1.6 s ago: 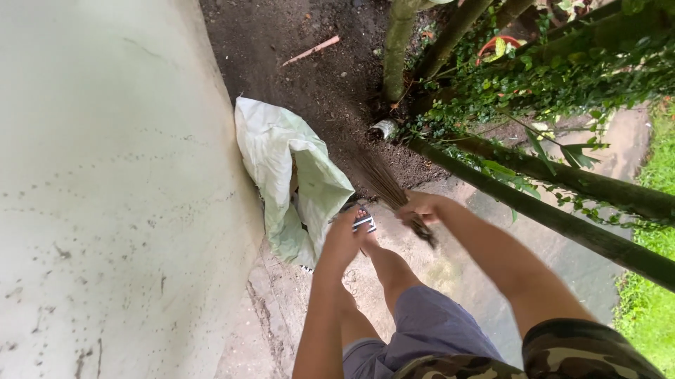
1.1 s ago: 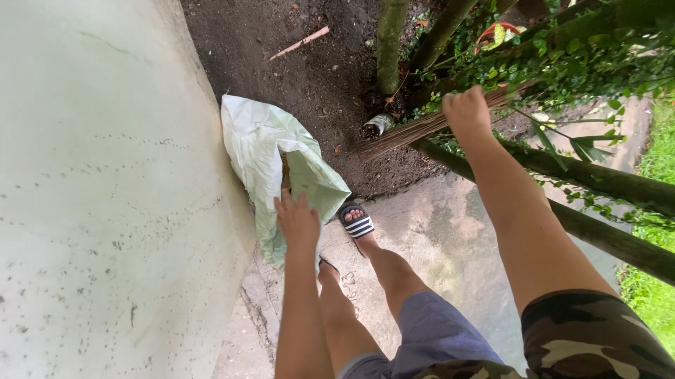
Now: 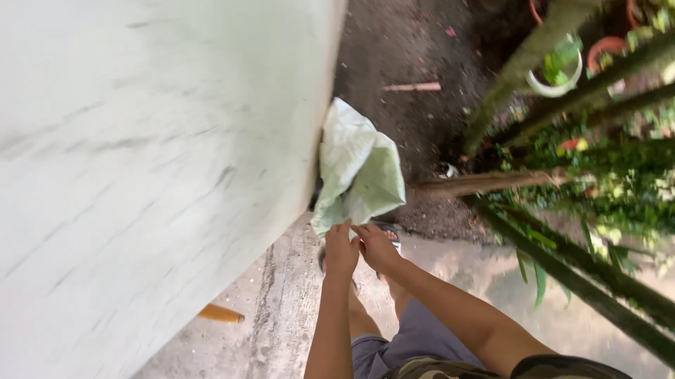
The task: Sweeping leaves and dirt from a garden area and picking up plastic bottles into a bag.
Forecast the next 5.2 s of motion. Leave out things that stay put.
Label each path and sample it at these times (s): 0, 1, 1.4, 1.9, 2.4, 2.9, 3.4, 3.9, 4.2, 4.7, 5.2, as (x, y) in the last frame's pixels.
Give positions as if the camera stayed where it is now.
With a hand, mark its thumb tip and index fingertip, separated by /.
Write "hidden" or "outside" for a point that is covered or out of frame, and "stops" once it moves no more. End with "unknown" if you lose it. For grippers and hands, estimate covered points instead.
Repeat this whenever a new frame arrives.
left hand: (357, 237)/(349, 218) outside outside outside outside outside outside outside outside outside outside
right hand: (360, 242)/(352, 225) outside outside outside outside outside outside outside outside outside outside

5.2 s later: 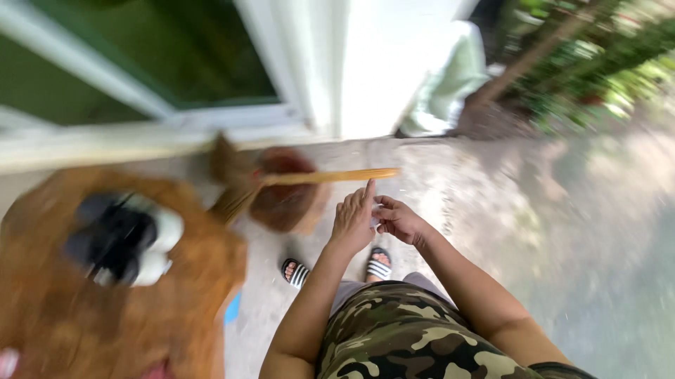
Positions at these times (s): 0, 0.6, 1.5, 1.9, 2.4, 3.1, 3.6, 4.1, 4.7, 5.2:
left hand: (370, 227)/(368, 180) (467, 183)/(482, 143) (480, 90)/(471, 87) (480, 94)/(471, 92) (409, 161)/(400, 178) outside outside outside outside outside
right hand: (375, 211)/(369, 203) (475, 192)/(477, 189) (477, 83)/(489, 78) (440, 131)/(436, 134) (388, 163)/(385, 167) outside outside outside outside outside

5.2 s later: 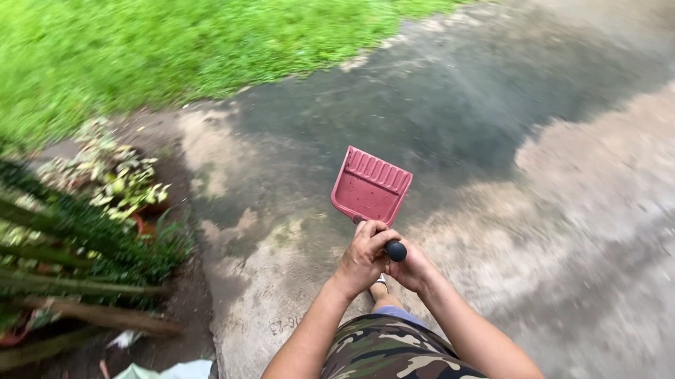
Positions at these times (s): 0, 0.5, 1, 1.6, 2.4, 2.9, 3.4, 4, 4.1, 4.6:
red dustpan with long black handle: (371, 188) (292, 139) (239, 111) (171, 72) (90, 56) (45, 50) outside outside outside outside
left hand: (388, 256)/(397, 236) (314, 162)/(312, 144) (237, 106)/(226, 96) (175, 47)/(166, 43) (90, 21)/(87, 17) (50, 10)/(45, 8) outside outside outside outside
right hand: (389, 235)/(376, 234) (317, 153)/(309, 162) (252, 119)/(249, 125) (192, 68)/(193, 74) (114, 44)/(113, 47) (73, 35)/(74, 37) (21, 51)/(22, 56) outside outside outside

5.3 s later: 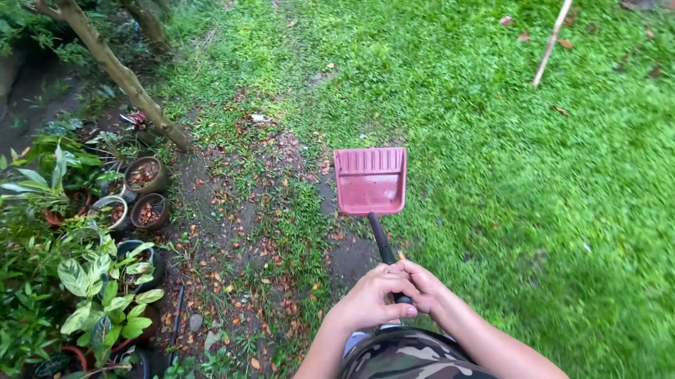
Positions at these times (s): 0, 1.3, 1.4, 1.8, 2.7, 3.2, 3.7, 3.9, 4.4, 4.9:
red dustpan with long black handle: (370, 182) outside outside outside outside outside outside outside outside (226, 17)
left hand: (411, 315)/(413, 300) outside outside outside outside outside outside outside outside (200, 49)/(205, 48)
right hand: (396, 261)/(393, 272) (310, 9)/(303, 14) outside/(297, 2) outside outside outside outside outside (245, 7)/(241, 9) (220, 66)/(218, 65)

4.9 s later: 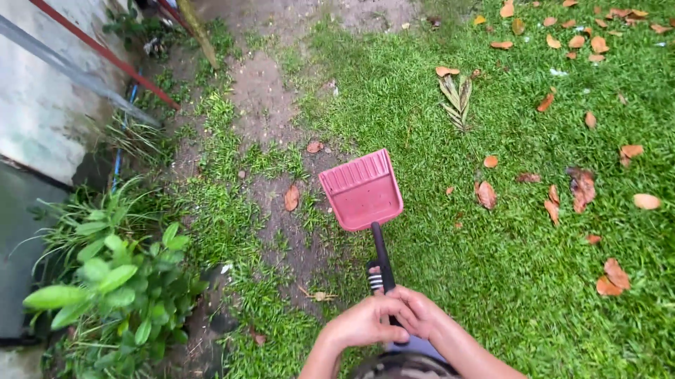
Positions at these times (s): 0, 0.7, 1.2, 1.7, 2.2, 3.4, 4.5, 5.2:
red dustpan with long black handle: (362, 191) outside outside outside outside outside (337, 370) (325, 236)
left hand: (400, 341)/(406, 328) outside outside outside outside outside outside (327, 309)/(338, 302)
right hand: (387, 294)/(377, 290) outside outside outside outside outside outside (315, 288)/(310, 290)

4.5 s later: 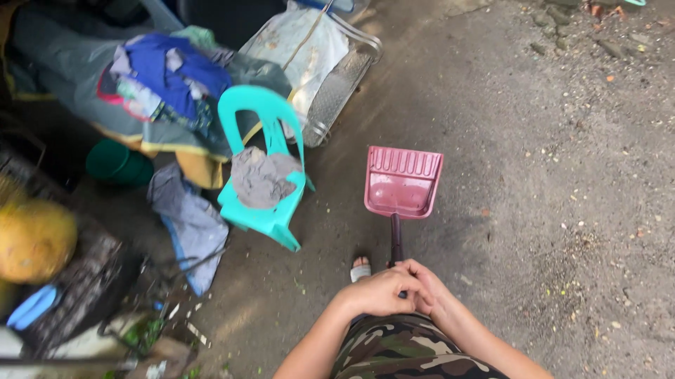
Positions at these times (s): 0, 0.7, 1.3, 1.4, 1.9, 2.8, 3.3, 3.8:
red dustpan with long black handle: (402, 183) (469, 70) outside outside outside outside outside outside
left hand: (411, 305)/(428, 299) (426, 126)/(442, 125) (457, 27)/(467, 26) (464, 16)/(472, 14) outside outside outside outside
right hand: (402, 262)/(396, 265) (429, 130)/(422, 129) (448, 49)/(440, 50) (451, 42)/(444, 43) outside outside outside outside

